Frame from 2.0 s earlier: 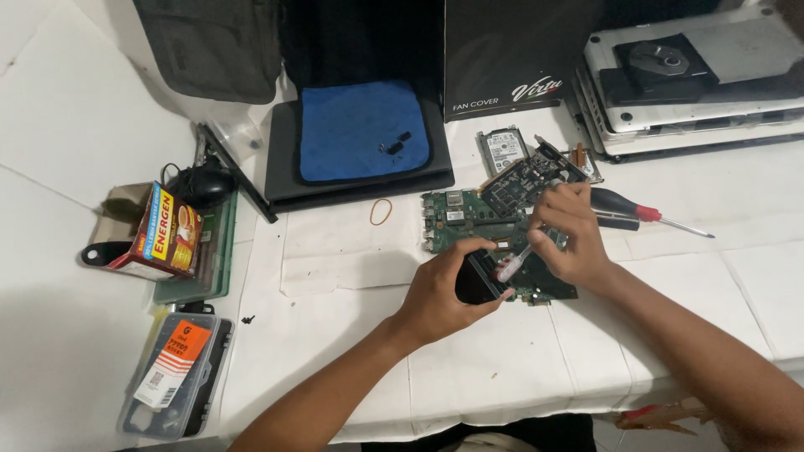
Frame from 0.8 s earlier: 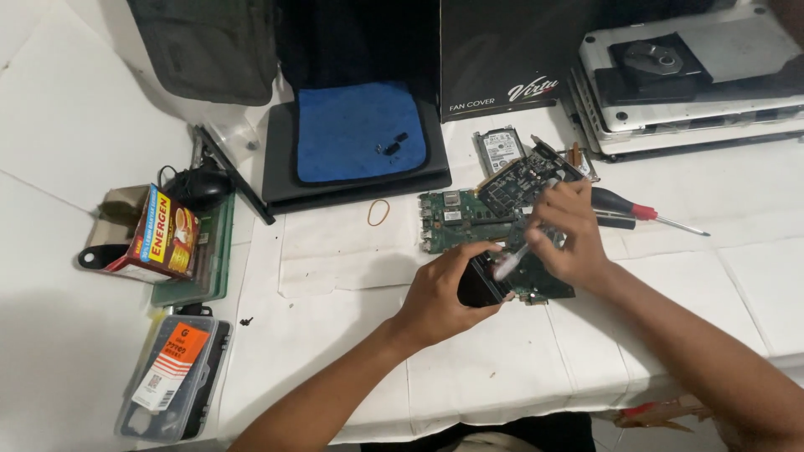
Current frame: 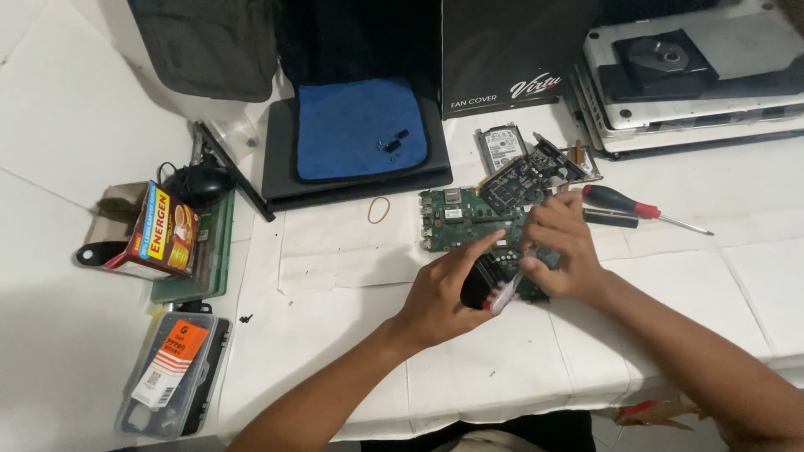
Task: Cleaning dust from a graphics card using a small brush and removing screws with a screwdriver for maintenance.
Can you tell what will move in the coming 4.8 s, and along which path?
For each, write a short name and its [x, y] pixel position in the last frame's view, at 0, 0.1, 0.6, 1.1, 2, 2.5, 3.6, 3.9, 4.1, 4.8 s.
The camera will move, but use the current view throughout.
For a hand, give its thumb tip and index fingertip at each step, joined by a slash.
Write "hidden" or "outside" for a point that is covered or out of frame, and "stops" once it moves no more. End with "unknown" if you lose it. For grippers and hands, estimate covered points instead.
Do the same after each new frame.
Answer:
black finned heatsink: [481, 284] [486, 285] [487, 287] [490, 286] [485, 286] [481, 278] [458, 281] [464, 277] [455, 276] [454, 268]
clear toothbrush: [524, 267] [530, 243] [525, 255] [532, 236] [525, 264] [532, 230] [523, 240] [504, 263] [524, 220] [522, 222]
left hand: [505, 300]/[504, 233] [508, 301]/[509, 231] [509, 302]/[508, 228] [511, 303]/[507, 226] [508, 305]/[507, 228] [507, 299]/[498, 235] [451, 227]/[479, 257] [466, 234]/[480, 254] [459, 232]/[474, 253] [453, 229]/[472, 252]
right hand: [518, 253]/[529, 254] [528, 233]/[534, 239] [527, 239]/[534, 241] [530, 228]/[533, 236] [523, 258]/[532, 252] [535, 218]/[540, 226] [504, 252]/[526, 231] [487, 273]/[514, 243] [502, 238]/[531, 215] [499, 244]/[527, 217]

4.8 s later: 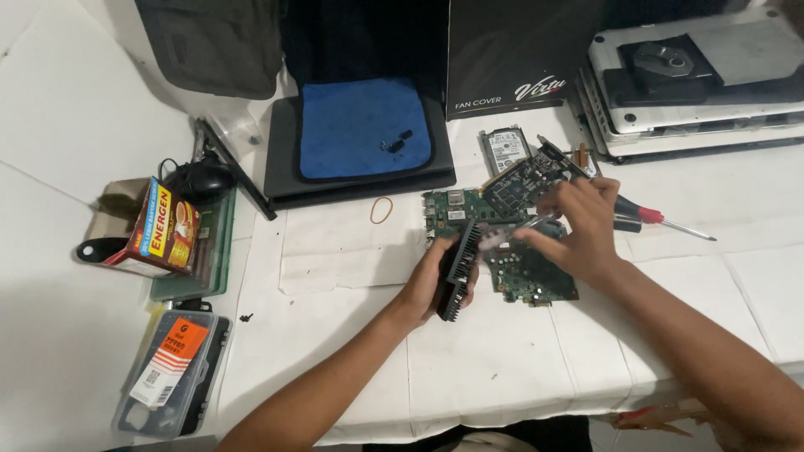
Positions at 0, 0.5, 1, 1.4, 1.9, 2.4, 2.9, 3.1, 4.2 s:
clear toothbrush: [528, 225] [506, 263] [501, 270] [511, 254] [530, 221] [503, 274] [518, 246] [499, 286] [506, 272]
left hand: [458, 230]/[477, 254] [462, 226]/[482, 244] [466, 230]/[482, 237] [472, 231]/[488, 240] [474, 233]/[486, 244] [465, 228]/[483, 255] [462, 224]/[476, 251] [464, 226]/[480, 246] [478, 238]/[485, 236]
right hand: [504, 246]/[532, 219] [488, 282]/[513, 248] [487, 289]/[510, 254] [491, 270]/[516, 241] [506, 237]/[534, 216] [487, 285]/[512, 251] [496, 266]/[523, 238] [483, 303]/[509, 267] [487, 292]/[513, 256]

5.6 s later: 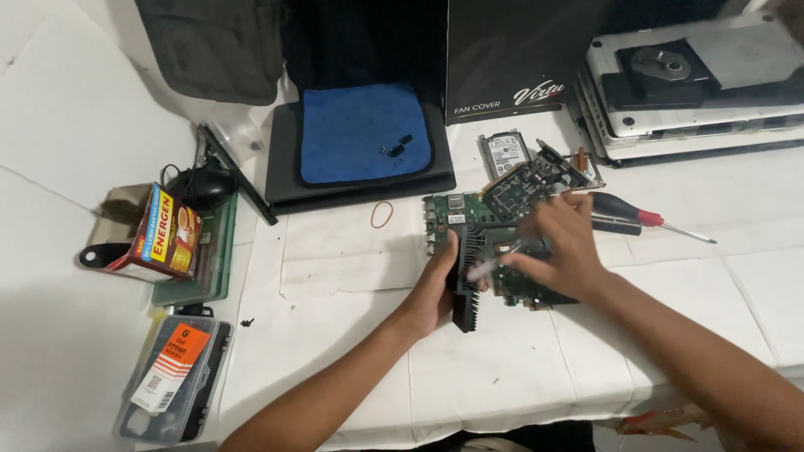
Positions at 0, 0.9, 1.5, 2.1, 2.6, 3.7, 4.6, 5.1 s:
black finned heatsink: [466, 277] [450, 271] [445, 264] [447, 265] [466, 286] [468, 295] stops
clear toothbrush: [515, 249] [512, 267] [500, 278] [496, 291] [518, 246] [514, 260] [525, 239] [525, 241]
left hand: [451, 231]/[484, 258] [410, 225]/[457, 246] [404, 226]/[451, 245] [411, 223]/[458, 248] [464, 228]/[485, 267] [481, 238]/[498, 242] [483, 242]/[499, 250] [481, 242]/[501, 249]
right hand: [496, 267]/[520, 240] [491, 291]/[515, 256] [487, 299]/[510, 265] [482, 309]/[505, 271] [500, 267]/[524, 237] [499, 274]/[525, 242] [507, 255]/[533, 231] [506, 255]/[531, 231]

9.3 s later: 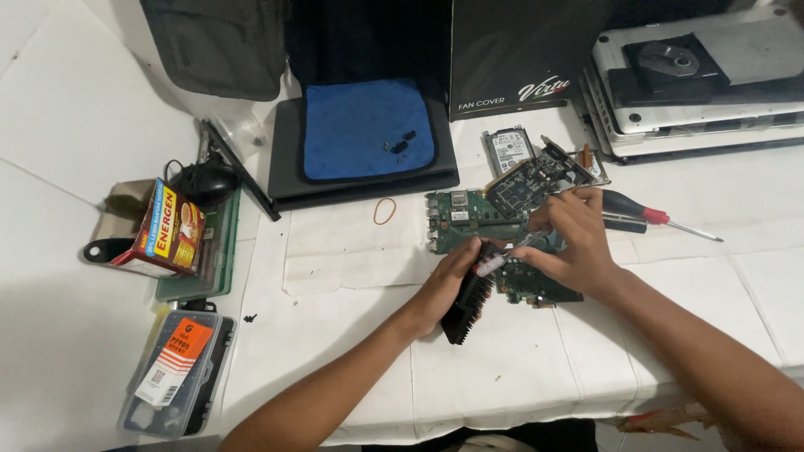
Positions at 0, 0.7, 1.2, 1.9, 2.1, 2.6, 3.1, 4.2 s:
left hand: [481, 242]/[505, 250] [482, 240]/[505, 248] [482, 240]/[503, 249] [470, 228]/[479, 265] [470, 229]/[490, 254] [469, 227]/[491, 252] [470, 226]/[486, 255] [467, 230]/[496, 245]

